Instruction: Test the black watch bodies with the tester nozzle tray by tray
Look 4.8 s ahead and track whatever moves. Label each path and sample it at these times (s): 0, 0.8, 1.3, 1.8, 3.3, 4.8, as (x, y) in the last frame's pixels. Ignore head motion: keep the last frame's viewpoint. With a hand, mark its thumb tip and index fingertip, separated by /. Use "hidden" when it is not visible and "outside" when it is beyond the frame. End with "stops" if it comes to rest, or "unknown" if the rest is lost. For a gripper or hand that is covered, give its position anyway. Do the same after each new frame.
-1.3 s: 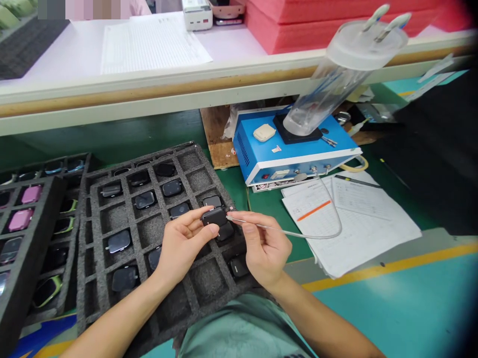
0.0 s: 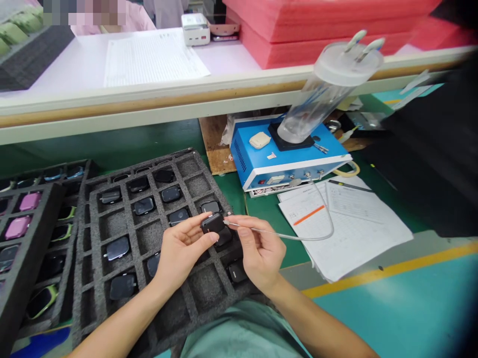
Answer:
clear tester tube with nozzle: (305, 239) (299, 234) (299, 235) (299, 235) (279, 226) (279, 226)
black watch body: (214, 224) (211, 222) (211, 222) (210, 222) (204, 235) (208, 206)
left hand: (219, 236)/(212, 214) (219, 232)/(209, 212) (218, 232)/(208, 212) (217, 232)/(209, 212) (216, 247)/(201, 233) (212, 206)/(204, 199)
right hand: (241, 229)/(235, 224) (239, 226)/(231, 221) (239, 225)/(230, 222) (237, 226)/(229, 223) (216, 234)/(209, 235) (219, 209)/(211, 211)

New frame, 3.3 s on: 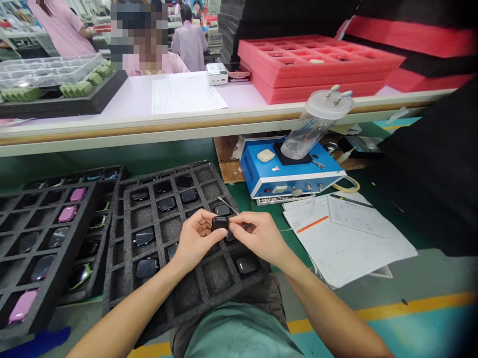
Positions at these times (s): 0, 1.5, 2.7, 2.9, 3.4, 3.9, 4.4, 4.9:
clear tester tube with nozzle: (282, 231) (282, 231) (282, 231) (282, 231) (282, 231) (279, 217) (286, 213) (288, 216)
black watch body: (220, 225) (224, 203) (225, 211) (225, 212) (224, 214) (198, 199) (211, 196) (220, 198)
left hand: (230, 233)/(218, 223) (228, 202)/(220, 198) (225, 200)/(225, 207) (227, 202)/(224, 206) (226, 201)/(227, 207) (215, 198)/(204, 199) (213, 197)/(207, 190) (222, 206)/(217, 193)
right hand: (230, 225)/(224, 226) (233, 206)/(226, 208) (239, 217)/(234, 221) (237, 217)/(231, 221) (230, 215)/(238, 210) (290, 212)/(286, 217) (233, 201)/(232, 199) (242, 202)/(236, 198)

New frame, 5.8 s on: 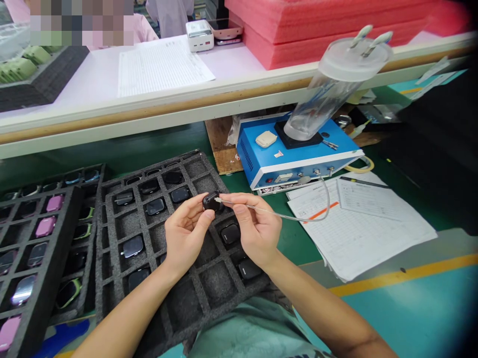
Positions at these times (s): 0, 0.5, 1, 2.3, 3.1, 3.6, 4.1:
clear tester tube with nozzle: (296, 220) (295, 220) (300, 217) (298, 215) (268, 231) stops
black watch body: (212, 202) (212, 202) (213, 201) (212, 199) (195, 197) (198, 196) (196, 205)
orange stick tool: (323, 211) (323, 211) (323, 211) (323, 211) (323, 211) (316, 207) (272, 215)
left hand: (215, 212)/(209, 195) (216, 213)/(208, 196) (215, 212)/(208, 195) (214, 208)/(206, 193) (212, 201)/(195, 190) (194, 194)/(208, 189) (188, 193)/(213, 198)
right hand: (238, 205)/(229, 202) (237, 205)/(229, 202) (237, 204)/(228, 201) (237, 202)/(229, 197) (329, 222)/(321, 218) (317, 208)/(313, 212) (277, 217)/(271, 221)

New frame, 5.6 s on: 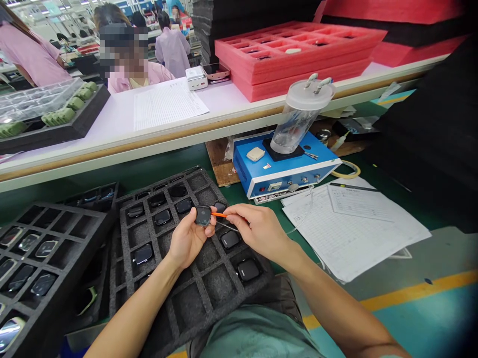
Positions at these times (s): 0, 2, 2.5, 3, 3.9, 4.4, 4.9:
black watch body: (220, 207) (220, 207) (220, 207) (220, 207) (163, 227) (198, 218) (207, 230)
orange stick tool: (228, 216) hidden hidden (320, 217) (320, 224) stops
left hand: (197, 206)/(214, 210) outside unknown

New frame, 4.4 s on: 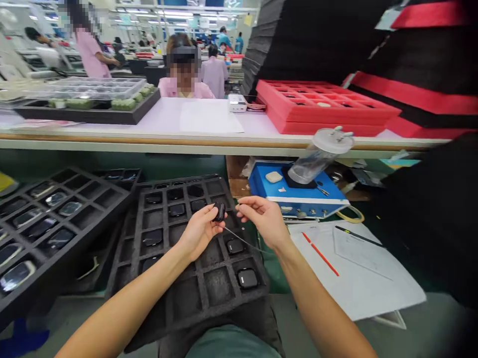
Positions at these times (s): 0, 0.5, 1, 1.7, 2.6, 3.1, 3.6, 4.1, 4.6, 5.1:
clear tester tube with nozzle: (261, 251) hidden hidden hidden hidden (289, 252) (290, 231) (300, 242) stops
black watch body: (219, 212) (227, 223) (227, 224) (228, 223) (229, 222) (209, 208) (221, 211) (228, 214) stops
left hand: (223, 207)/(223, 209) (230, 217)/(237, 216) (232, 220)/(235, 217) (232, 220)/(233, 214) (234, 220)/(233, 214) (220, 210)/(213, 204) (225, 214)/(220, 204) (232, 222)/(227, 208) stops
right hand: (238, 205)/(234, 203) (234, 222)/(229, 218) (233, 227)/(226, 228) (236, 223)/(235, 228) (235, 223)/(237, 214) (302, 241)/(296, 248) (242, 217)/(241, 217) (246, 217)/(243, 214) stops

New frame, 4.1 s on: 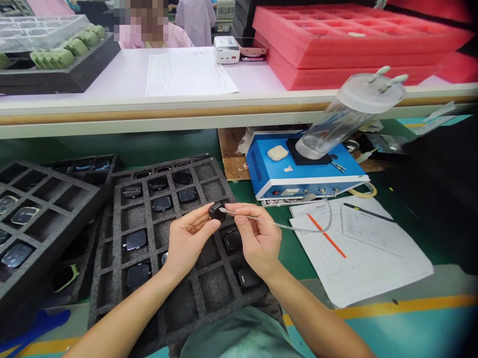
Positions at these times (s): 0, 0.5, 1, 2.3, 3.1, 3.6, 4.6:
clear tester tube with nozzle: (302, 230) (303, 230) (302, 229) (312, 228) (311, 231) (310, 228) (326, 247)
left hand: (222, 223)/(215, 204) (222, 222)/(216, 203) (222, 223)/(216, 204) (223, 221)/(214, 202) (223, 223)/(217, 205) (224, 220)/(215, 202) (210, 215)/(214, 208)
right hand: (240, 216)/(235, 213) (241, 215)/(235, 212) (240, 215)/(235, 213) (239, 213)/(233, 210) (239, 214)/(233, 212) (240, 211)/(233, 208) (259, 216)/(251, 214)

